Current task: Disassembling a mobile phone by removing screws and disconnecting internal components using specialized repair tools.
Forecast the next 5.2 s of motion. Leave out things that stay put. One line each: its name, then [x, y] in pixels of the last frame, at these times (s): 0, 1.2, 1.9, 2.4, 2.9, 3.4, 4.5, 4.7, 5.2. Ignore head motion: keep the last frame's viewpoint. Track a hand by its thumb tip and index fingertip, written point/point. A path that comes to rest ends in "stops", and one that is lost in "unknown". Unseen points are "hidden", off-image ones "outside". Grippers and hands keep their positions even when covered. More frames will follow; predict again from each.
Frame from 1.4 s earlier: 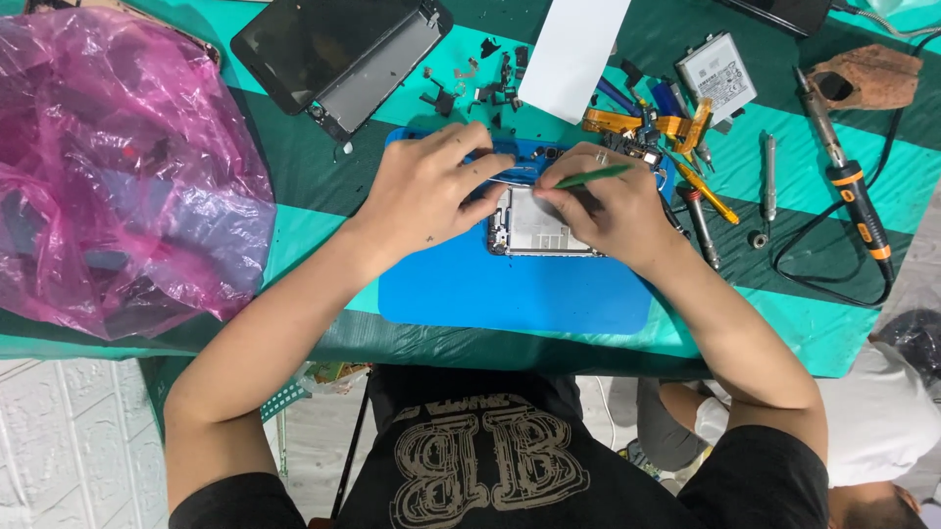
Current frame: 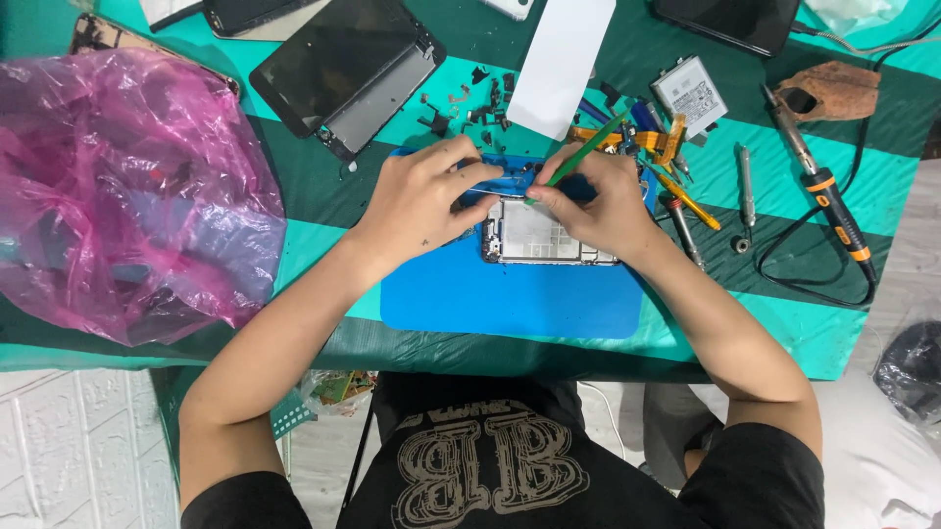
green plastic spudger: [581, 153] [581, 171] [587, 168] [585, 164] [580, 176] [567, 177] [614, 140] [608, 151] [625, 155]
right hand: [531, 185]/[539, 182] [527, 192]/[536, 193] [528, 196]/[538, 197] [530, 194]/[540, 193] [522, 202]/[533, 202] [521, 203]/[522, 198] [555, 166]/[567, 160] [548, 174]/[566, 164] [559, 162]/[573, 165]

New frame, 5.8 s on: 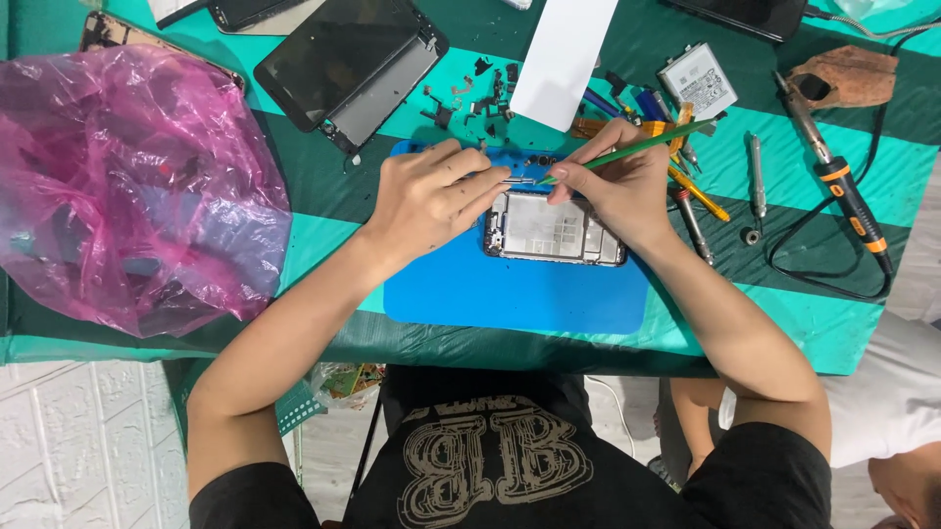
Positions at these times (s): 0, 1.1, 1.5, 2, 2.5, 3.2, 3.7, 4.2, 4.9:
green plastic spudger: [623, 151] [631, 159] [599, 161] [586, 159] [580, 151] [580, 157] [610, 136] [625, 155] [626, 167]
left hand: [504, 174]/[502, 177] [500, 169]/[500, 154] [498, 175]/[505, 154] [503, 183]/[502, 156] [503, 182]/[498, 160] [504, 183]/[491, 166] [500, 185]/[511, 149] [506, 182]/[507, 178] [507, 177]/[504, 168]
right hand: [551, 165]/[572, 163] [562, 153]/[574, 143] [545, 195]/[564, 145] [540, 183]/[558, 163] [531, 183]/[556, 169] [536, 185]/[558, 172] [560, 156]/[580, 146] [558, 166]/[595, 160] [557, 168]/[592, 139]

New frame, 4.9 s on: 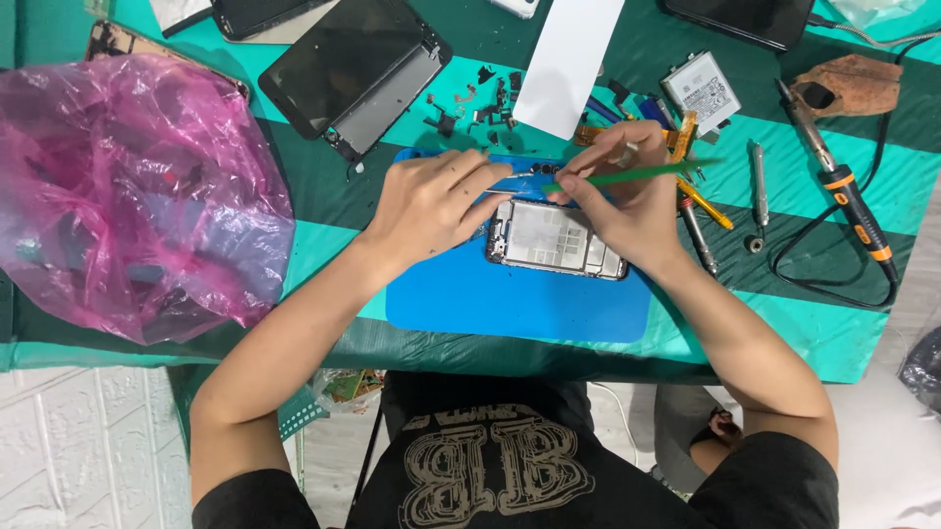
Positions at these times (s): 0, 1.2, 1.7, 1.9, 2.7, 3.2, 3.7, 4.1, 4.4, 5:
green plastic spudger: [629, 175] [636, 177] [727, 133] [623, 177] [596, 160] [594, 153] [593, 153] [591, 181] [587, 161] [602, 155]
metal tweezers: [500, 178] [483, 208] [493, 196] [490, 200] stops
left hand: [509, 185]/[507, 177] [486, 195]/[506, 197] [511, 196]/[519, 172] [526, 257]/[524, 186] [523, 261]/[511, 199] stops
right hand: [559, 176]/[594, 147] [584, 184]/[604, 171] [669, 145]/[690, 121] [576, 194]/[581, 174] [557, 177]/[566, 170] [556, 172]/[564, 166] [553, 173]/[563, 165] [552, 185]/[559, 180] [549, 178]/[559, 171] [559, 170]/[569, 164]

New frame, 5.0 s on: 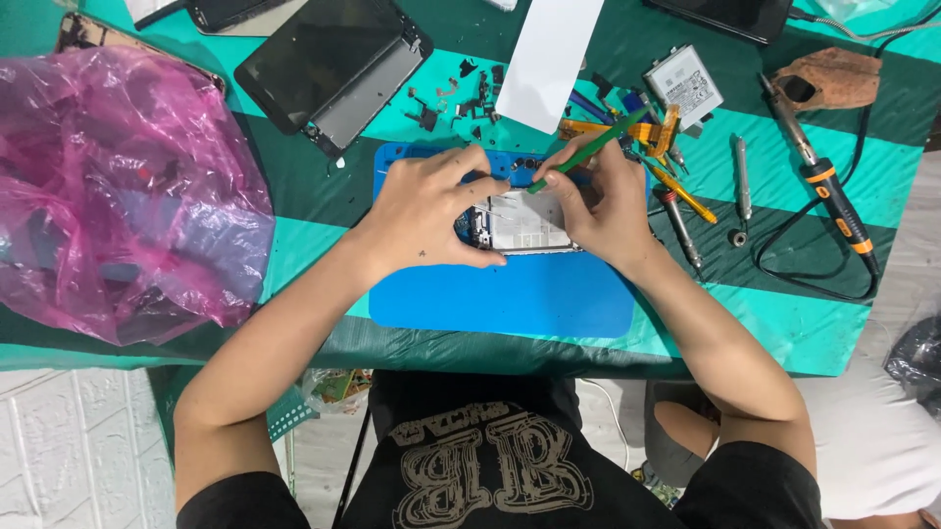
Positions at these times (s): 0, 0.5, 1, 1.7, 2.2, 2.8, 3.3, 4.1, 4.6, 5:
green plastic spudger: [587, 150] [569, 165] [567, 174] [565, 177] [575, 169] [574, 165] [560, 183] [553, 144] stops
right hand: [544, 165]/[554, 159] [530, 183]/[536, 176] [529, 186]/[533, 181] [529, 183]/[533, 176] [533, 180]/[539, 173] [532, 180]/[533, 175] [537, 186]/[524, 183] [522, 180]/[518, 172] stops

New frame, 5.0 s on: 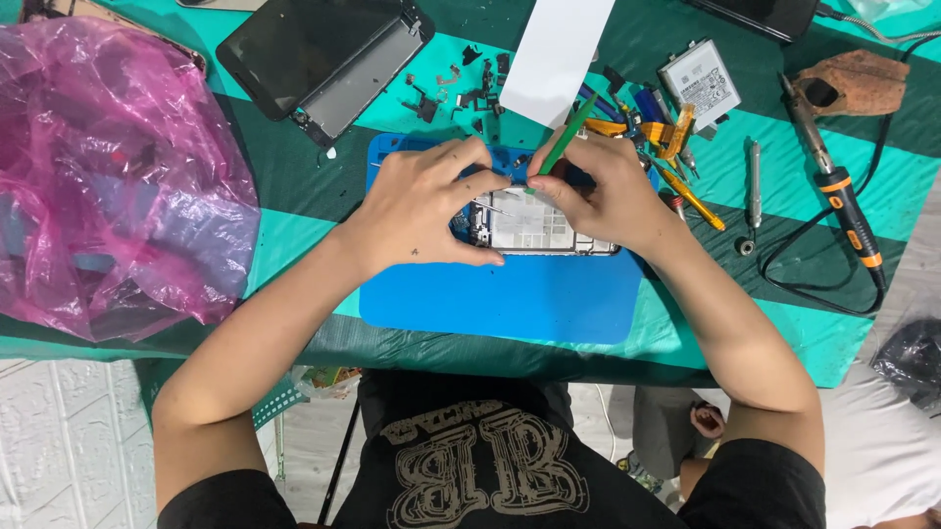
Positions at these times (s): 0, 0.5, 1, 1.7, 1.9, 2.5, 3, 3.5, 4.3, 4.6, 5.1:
green plastic spudger: [563, 141] [561, 151] [560, 153] [588, 73] [513, 110] stops
blue plastic pry tool: [604, 104] [604, 104] [604, 104] [596, 98] [594, 97] [614, 92] [605, 130] [596, 194] [556, 206] [546, 213] [554, 214]
right hand: [530, 173]/[525, 169] [525, 176]/[520, 172] [529, 178]/[524, 174] [590, 145]/[600, 106] [611, 97]/[605, 93] [624, 99]/[629, 92] [608, 131]/[623, 119] [595, 204]/[603, 188] [536, 201]/[529, 194] [532, 219]/[518, 210] [537, 204]/[523, 206]

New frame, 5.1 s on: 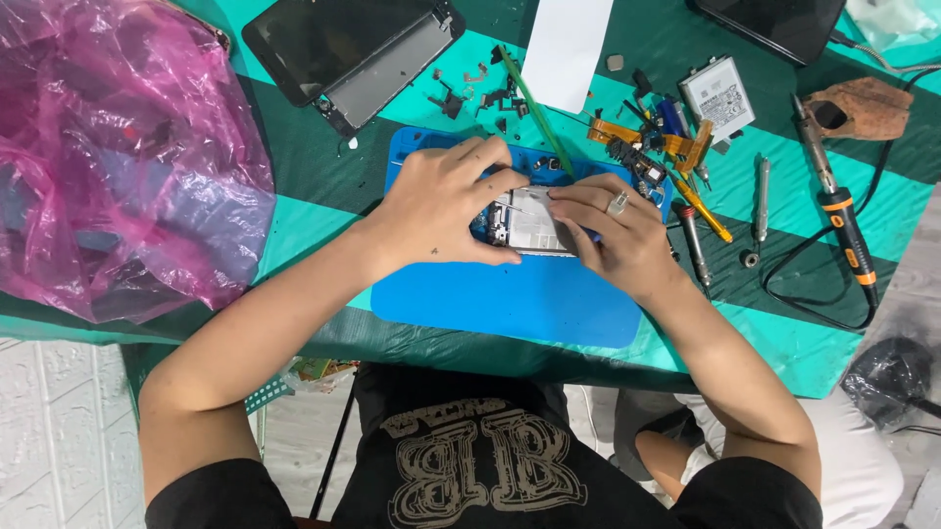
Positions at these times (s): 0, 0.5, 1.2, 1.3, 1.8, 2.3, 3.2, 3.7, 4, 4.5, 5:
blue plastic pry tool: [576, 217] [584, 215] [592, 226] [594, 227] [592, 226] [591, 223] [571, 192] [573, 201] [578, 200] [584, 198] [589, 180]
right hand: [559, 206]/[546, 207] [564, 204]/[554, 209] [572, 205]/[559, 221] [573, 208]/[560, 221] [566, 206]/[558, 223] [564, 207]/[553, 217] [561, 195]/[550, 164] [557, 198]/[550, 190] [552, 199]/[551, 196] [552, 198]/[553, 193] [575, 183]/[574, 157]

